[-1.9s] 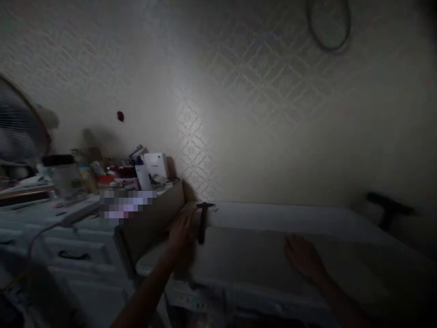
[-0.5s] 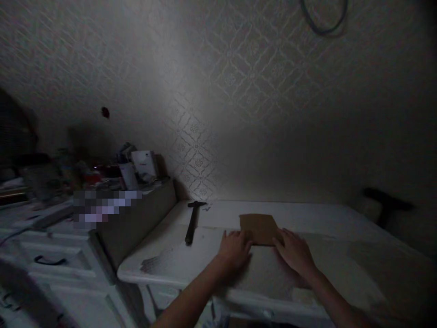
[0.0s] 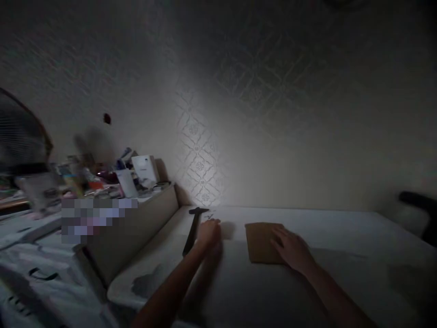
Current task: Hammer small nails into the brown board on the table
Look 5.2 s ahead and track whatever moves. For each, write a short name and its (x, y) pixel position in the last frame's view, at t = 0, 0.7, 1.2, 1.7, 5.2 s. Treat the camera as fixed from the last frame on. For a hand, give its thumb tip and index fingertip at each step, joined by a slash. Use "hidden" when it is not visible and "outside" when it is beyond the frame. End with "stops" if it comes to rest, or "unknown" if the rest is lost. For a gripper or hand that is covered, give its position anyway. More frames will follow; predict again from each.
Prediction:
dark hammer: (193, 230) (193, 230) (193, 230) (193, 230) (301, 236)
left hand: (217, 228)/(219, 224) (203, 216)/(203, 218) (217, 215)/(217, 217) (243, 235)/(245, 235) (273, 220)/(271, 230)
right hand: (273, 239)/(270, 231) (274, 240)/(272, 234) (273, 240)/(271, 233) (274, 239)/(272, 233) (294, 227)/(289, 226)

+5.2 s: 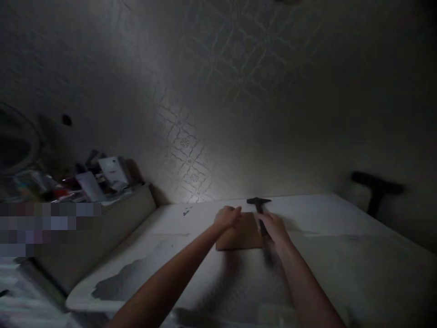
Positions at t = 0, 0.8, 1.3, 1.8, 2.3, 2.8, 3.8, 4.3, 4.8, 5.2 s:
brown square board: (241, 231) (241, 231) (241, 231) (241, 231) (241, 231) (241, 231) (241, 231) (240, 231) (234, 220) (234, 220)
dark hammer: (262, 221) (265, 219) (260, 219) (260, 219) (260, 219) (260, 219) (266, 222) (253, 220) (229, 217) (227, 216)
small metal nail: hidden hidden (216, 217) (223, 222) (228, 228) (228, 228) (231, 229) hidden hidden hidden
left hand: (240, 210)/(241, 220) (211, 227)/(211, 227) (223, 218)/(222, 219) (225, 224)/(222, 230) (227, 228)/(225, 234) (229, 229)/(226, 234) (229, 230)/(228, 233) (228, 255)/(224, 226) (215, 229)/(221, 220) (225, 232)/(222, 219)
right hand: (260, 214)/(257, 214) (271, 229)/(271, 227) (256, 222)/(254, 218) (247, 228)/(243, 225) (248, 228)/(243, 226) (247, 228)/(243, 227) (273, 229)/(275, 215) (252, 222)/(256, 225) (241, 230)/(237, 216) (240, 232)/(236, 217)

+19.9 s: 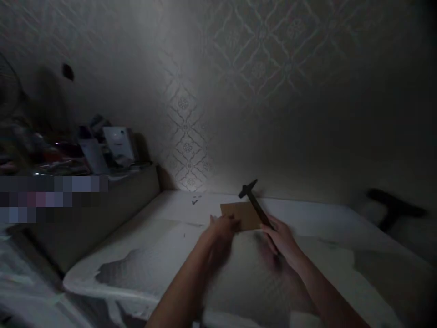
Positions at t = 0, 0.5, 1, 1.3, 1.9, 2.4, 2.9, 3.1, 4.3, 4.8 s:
brown square board: (240, 216) (249, 218) (250, 219) (255, 224) (254, 230) stops
dark hammer: (262, 215) (280, 218) (286, 222) (291, 225) (296, 231) stops
left hand: (235, 232)/(242, 225) (240, 216)/(234, 209) (240, 217)/(233, 210) (235, 223)/(235, 222) (229, 214)/(228, 212) (190, 195)/(192, 194) (194, 197)/(194, 199) (199, 194)/(199, 196) (224, 211)/(227, 210) (229, 212)/(231, 212)
right hand: (260, 224)/(257, 216) (274, 220)/(279, 228) (281, 224)/(282, 229) (293, 231)/(293, 232) (261, 230)/(256, 222) stops

